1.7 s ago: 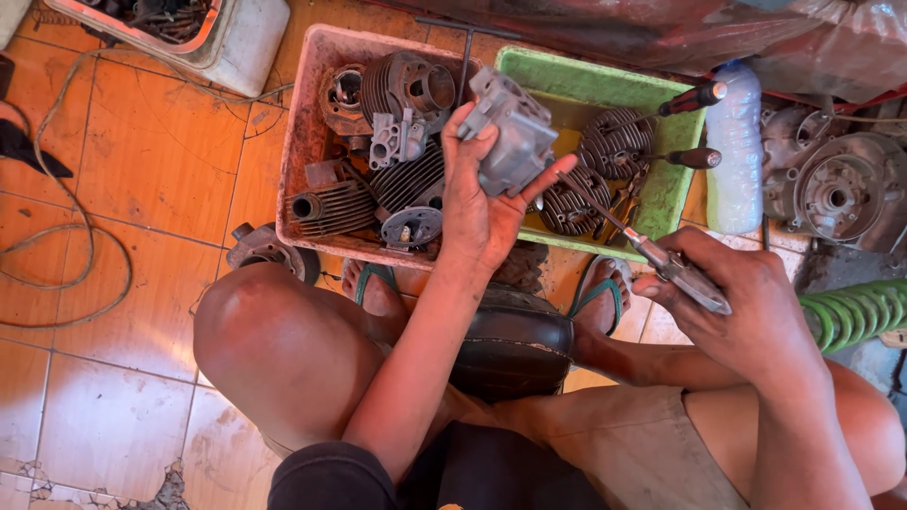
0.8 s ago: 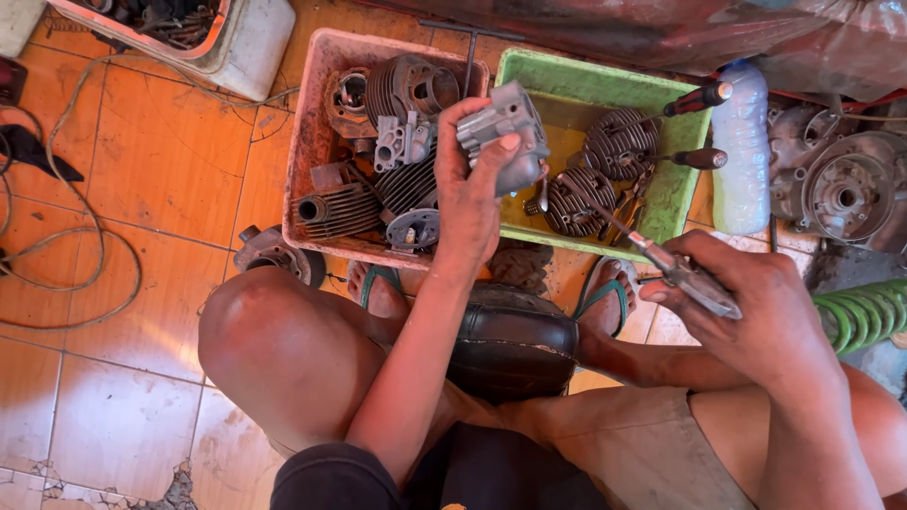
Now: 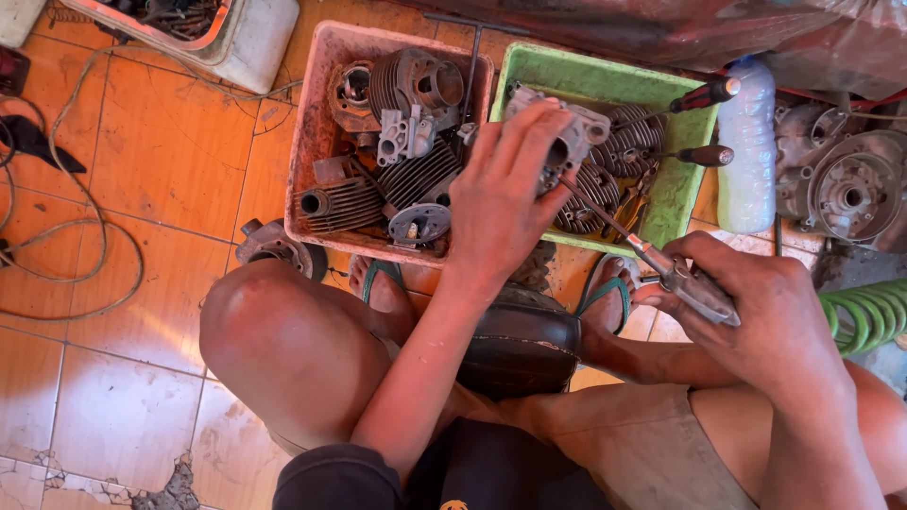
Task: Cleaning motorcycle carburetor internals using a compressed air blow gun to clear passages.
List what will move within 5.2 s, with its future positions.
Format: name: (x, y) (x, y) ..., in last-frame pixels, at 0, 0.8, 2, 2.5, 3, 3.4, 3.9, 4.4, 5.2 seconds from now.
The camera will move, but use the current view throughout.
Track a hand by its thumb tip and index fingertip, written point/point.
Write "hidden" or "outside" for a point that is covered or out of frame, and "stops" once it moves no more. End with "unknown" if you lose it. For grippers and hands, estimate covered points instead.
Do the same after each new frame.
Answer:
grey metal carburetor body: (558, 136) (547, 139) (517, 133) (526, 152) (529, 151) (525, 151) (521, 148) (526, 173) (552, 179)
metal air blow gun with long nozzle: (676, 273) (670, 266) (668, 256) (690, 264) (683, 266) (676, 266) (662, 281) (681, 288) (705, 305)
left hand: (575, 169)/(563, 114) (554, 161)/(554, 123) (543, 148)/(509, 104) (555, 178)/(524, 126) (556, 182)/(526, 131) (556, 178)/(523, 125) (494, 129)/(511, 116) (497, 169)/(522, 128) (556, 190)/(552, 143)
right hand: (646, 300)/(666, 268) (644, 286)/(678, 277) (637, 277)/(684, 269) (655, 282)/(681, 270) (653, 285)/(678, 266) (640, 288)/(674, 274) (627, 304)/(655, 284) (648, 318)/(663, 282) (664, 349)/(684, 292)

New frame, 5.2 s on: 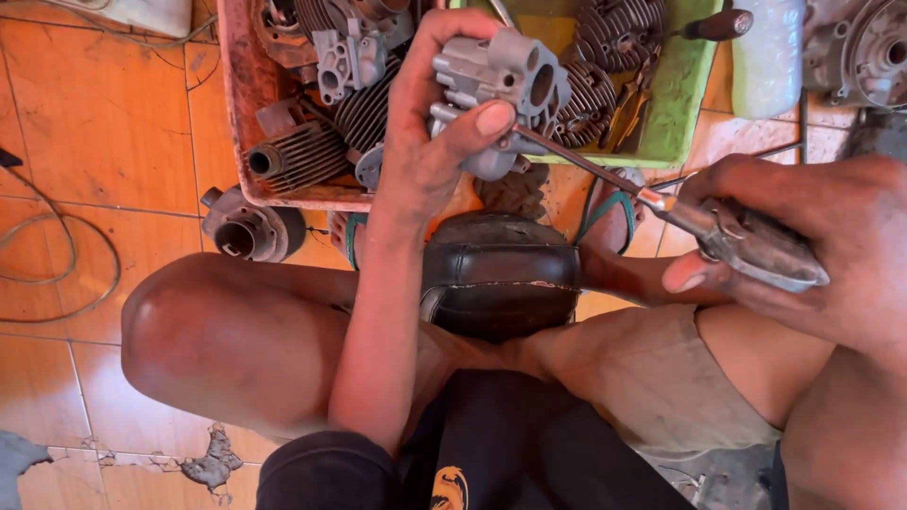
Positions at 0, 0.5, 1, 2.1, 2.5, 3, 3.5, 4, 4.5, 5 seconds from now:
grey metal carburetor body: (499, 96) (516, 93) (501, 81) (486, 73) (486, 75) (492, 70) (491, 77) (495, 78) (503, 86) (497, 85)
metal air blow gun with long nozzle: (717, 231) (710, 233) (730, 216) (717, 197) (711, 196) (721, 186) (695, 211) (674, 210) (663, 209) (653, 209)
left hand: (504, 113)/(493, 43) (515, 106)/(502, 47) (480, 81)/(495, 30) (537, 99)/(481, 44) (533, 99)/(479, 48) (544, 93)/(477, 32) (540, 91)/(499, 53) (523, 89)/(505, 59) (536, 106)/(505, 59) (541, 94)/(502, 60)
right hand: (667, 291)/(691, 215) (649, 287)/(678, 206) (676, 264)/(700, 206) (659, 228)/(703, 203) (663, 219)/(685, 193) (666, 218)/(703, 200) (649, 244)/(688, 213) (631, 244)/(692, 223) (631, 228)/(704, 217) (632, 230)/(687, 221)

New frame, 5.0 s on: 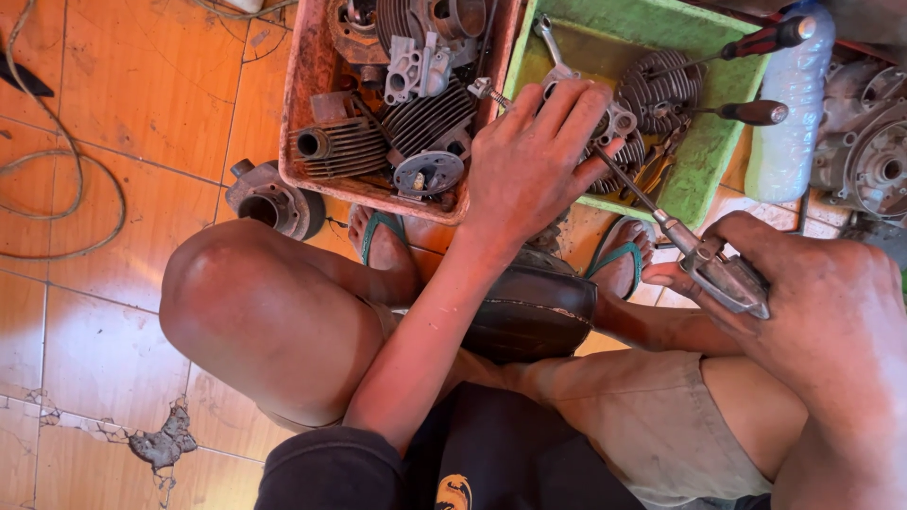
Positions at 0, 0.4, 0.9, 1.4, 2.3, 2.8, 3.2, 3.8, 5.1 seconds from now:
grey metal carburetor body: (585, 115) (588, 118) (588, 116) (597, 136) (572, 156) (567, 131) (559, 104) (580, 70) (505, 29)
metal air blow gun with long nozzle: (701, 255) (702, 254) (698, 256) (807, 277) (821, 301) (795, 306) (775, 295) (753, 236) (731, 238)
left hand: (624, 131)/(599, 93) (618, 132)/(605, 97) (629, 132)/(602, 94) (626, 174)/(600, 108) (530, 125)/(570, 110) (517, 94)/(579, 81) (507, 80)/(576, 82) (523, 50)/(587, 53) (507, 38)/(542, 26)
right hand: (678, 271)/(732, 272) (673, 271)/(739, 274) (667, 278)/(727, 261) (750, 313)/(759, 278) (788, 345)/(769, 286) (754, 332)/(751, 304) (741, 323)/(739, 296) (746, 288)/(719, 223) (693, 296)/(723, 216)

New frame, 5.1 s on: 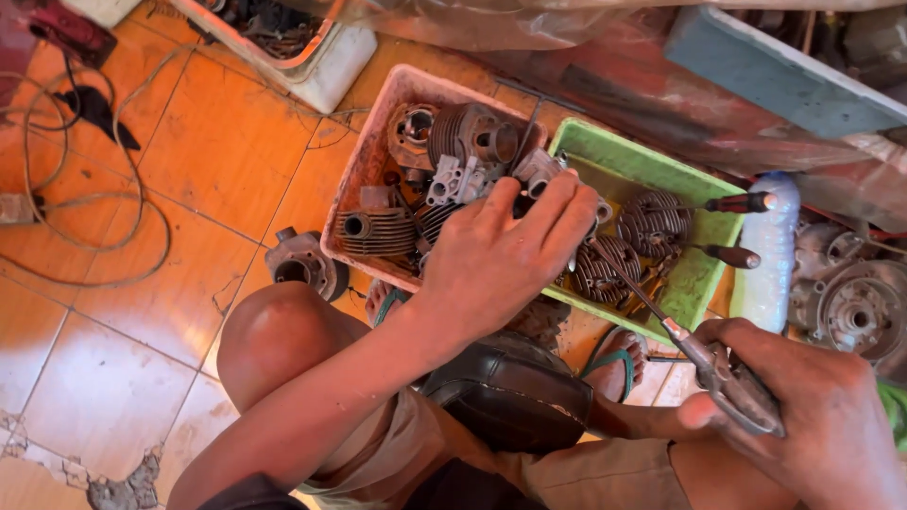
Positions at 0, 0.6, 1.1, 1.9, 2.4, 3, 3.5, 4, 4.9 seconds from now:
grey metal carburetor body: (550, 191) (536, 194) (538, 195) (570, 227) (580, 239) (585, 246) (586, 240) (556, 245) (589, 254)
metal air blow gun with long nozzle: (713, 368) (691, 365) (682, 368) (704, 385) (770, 412) (765, 413) (765, 400) (765, 354) (763, 363)
left hand: (550, 196)/(577, 196) (551, 211)/(574, 201) (552, 216)/(578, 200) (574, 248)/(569, 205) (578, 264)/(587, 196) (584, 270)/(584, 208) (602, 302)/(590, 236) (617, 262)/(616, 251) (598, 277)/(591, 233)
right hand: (681, 414)/(707, 348) (669, 398)/(699, 360) (653, 404)/(691, 356) (673, 435)/(698, 356) (771, 479)/(734, 373) (750, 468)/(727, 385) (766, 458)/(727, 376) (799, 406)/(725, 345) (775, 398)/(722, 343)

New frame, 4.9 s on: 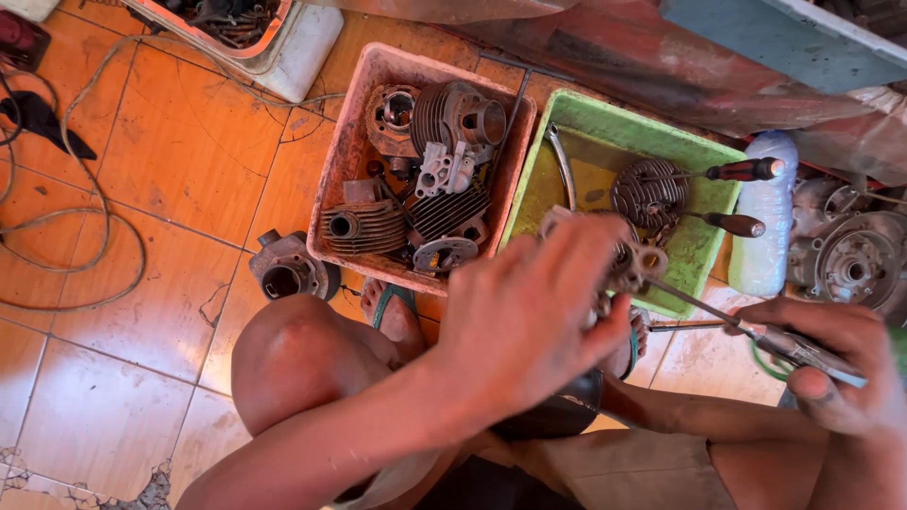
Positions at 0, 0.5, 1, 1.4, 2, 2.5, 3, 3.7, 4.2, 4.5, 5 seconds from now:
grey metal carburetor body: (609, 261) (592, 208) (628, 243) (617, 241) (631, 228) (641, 231) (653, 235) (686, 250) (676, 245) (674, 241) (641, 208)
metal air blow gun with long nozzle: (788, 347) (812, 380) (807, 399) (815, 416) (774, 408) (779, 405) (785, 396) (829, 410) (825, 408) (817, 410) (840, 399)
left hand: (621, 285)/(611, 238) (596, 177)/(586, 168) (594, 181)/(635, 181) (560, 164)/(645, 173) (592, 165)/(635, 169) (603, 179)/(635, 171) (615, 188)/(646, 183) (634, 210)/(671, 196) (629, 199)/(662, 192) (630, 198)/(660, 191) (638, 175)/(601, 176)
right hand: (808, 388)/(740, 325) (808, 441)/(759, 339) (803, 467)/(761, 351) (815, 488)/(775, 360) (773, 472)/(736, 380) (791, 458)/(733, 375) (790, 446)/(750, 379) (871, 461)/(765, 372) (870, 463)/(763, 370) (837, 461)/(756, 386) (884, 458)/(779, 354)

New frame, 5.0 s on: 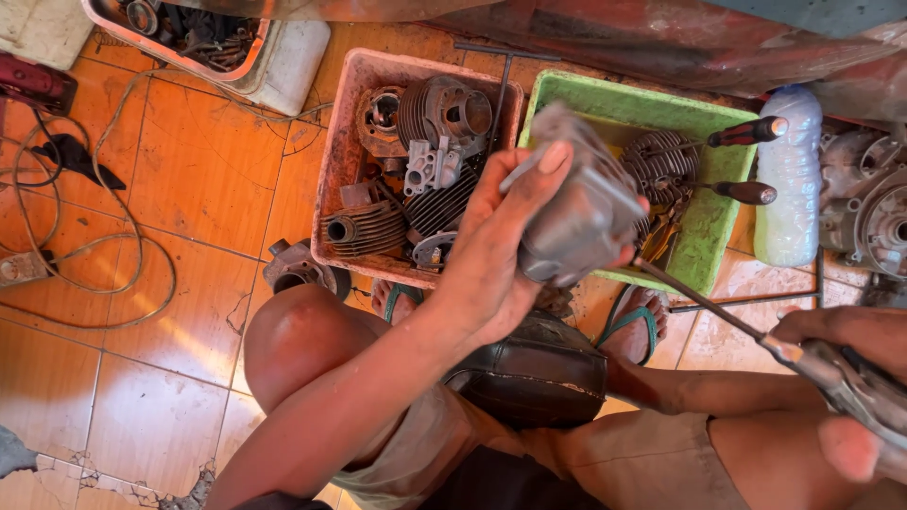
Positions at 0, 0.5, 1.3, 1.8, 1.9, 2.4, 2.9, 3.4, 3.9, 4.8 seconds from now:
grey metal carburetor body: (578, 195) (525, 120) (564, 90) (636, 104) (643, 111) (642, 115) (644, 118) (635, 120) (636, 120) (627, 118)
metal air blow gun with long nozzle: (833, 380) (649, 329) (691, 324) (764, 334) (773, 342) (768, 335) (745, 327) (737, 318) (737, 322) (746, 320)
left hand: (557, 164)/(544, 165) (466, 64)/(531, 58) (496, 23)/(579, 27) (586, 40)/(711, 83) (591, 53)/(696, 78) (605, 57)/(697, 83) (619, 75)/(660, 103) (611, 69)/(639, 102) (606, 69)/(663, 100) (599, 66)/(650, 92)
right hand: (871, 442)/(775, 334) (605, 350)/(664, 302) (645, 359)/(687, 296) (764, 390)/(720, 303) (778, 389)/(724, 321) (773, 386)/(729, 320) (747, 376)/(713, 314) (729, 370)/(709, 305) (722, 365)/(707, 301) (732, 363)/(714, 320)

